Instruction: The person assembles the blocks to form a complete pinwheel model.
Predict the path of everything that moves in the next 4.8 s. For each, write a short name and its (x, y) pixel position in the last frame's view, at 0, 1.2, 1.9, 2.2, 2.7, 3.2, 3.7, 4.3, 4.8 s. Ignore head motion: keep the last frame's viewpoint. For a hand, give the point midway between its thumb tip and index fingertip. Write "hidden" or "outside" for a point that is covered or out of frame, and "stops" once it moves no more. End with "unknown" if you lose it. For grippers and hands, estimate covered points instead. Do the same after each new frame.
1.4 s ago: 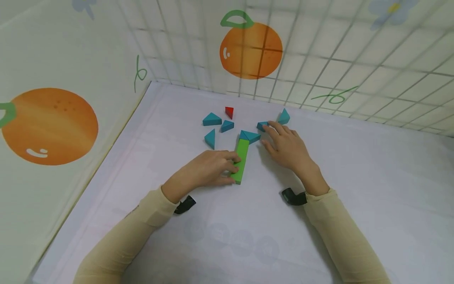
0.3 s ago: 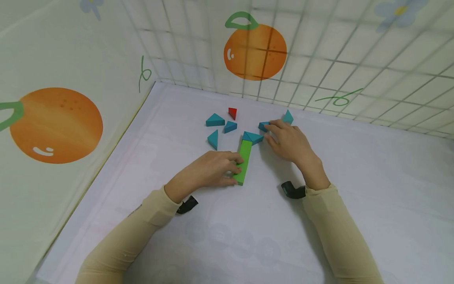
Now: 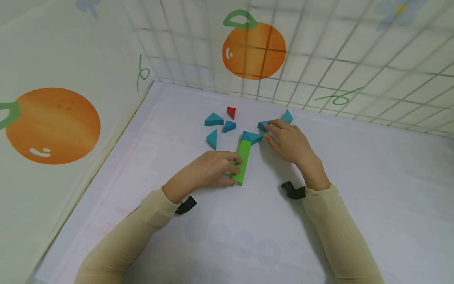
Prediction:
small teal triangular block: (262, 125) (256, 127) (253, 128) (252, 128) (250, 129) stops
right hand: (263, 132) (258, 134) (254, 135) (254, 135) (252, 137) stops

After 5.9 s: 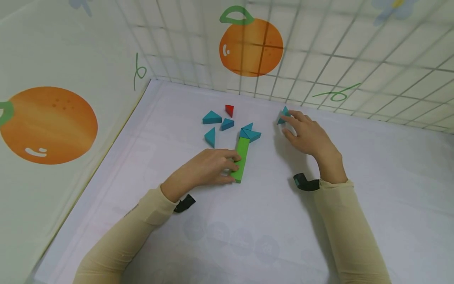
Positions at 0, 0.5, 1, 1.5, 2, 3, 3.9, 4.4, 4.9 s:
large teal triangular block: (284, 114) (282, 114) (274, 116) (273, 116) (267, 116) (258, 114) (253, 114) (251, 115) (247, 117)
right hand: (281, 125) (278, 126) (272, 128) (270, 129) (264, 129) (254, 126) (250, 128) (249, 128) (244, 132)

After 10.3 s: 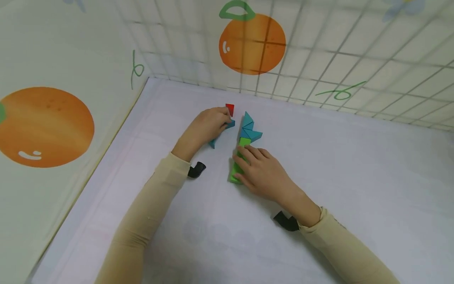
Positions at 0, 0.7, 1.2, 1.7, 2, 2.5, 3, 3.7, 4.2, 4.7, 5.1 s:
small teal triangular block: (231, 124) (232, 124) (235, 125) (236, 125) (237, 124) stops
left hand: (228, 126) (229, 126) (231, 127) (232, 127) (233, 128) stops

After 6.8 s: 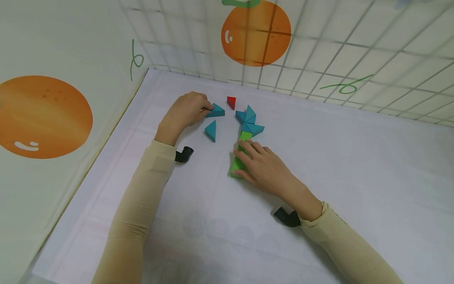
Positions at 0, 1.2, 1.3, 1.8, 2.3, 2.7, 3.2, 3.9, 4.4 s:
large teal triangular block: (216, 110) (228, 118) (229, 118) (231, 118) stops
left hand: (210, 113) (223, 119) (224, 119) (226, 118) (228, 117) (229, 118) (231, 118) (225, 116) (215, 128)

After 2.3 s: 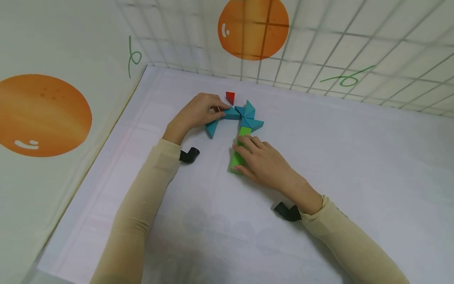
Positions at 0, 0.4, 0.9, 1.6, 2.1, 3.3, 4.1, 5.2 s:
large teal triangular block: (211, 128) (211, 128) (211, 128) (211, 128) (212, 127) (195, 117) hidden hidden
small red triangular block: (231, 97) (231, 97) (231, 97) (231, 97) (231, 97) (231, 97) (229, 100) (214, 108)
left hand: (226, 113) (228, 114) (229, 114) (223, 112) (214, 124) (206, 100) (225, 102) (212, 109)

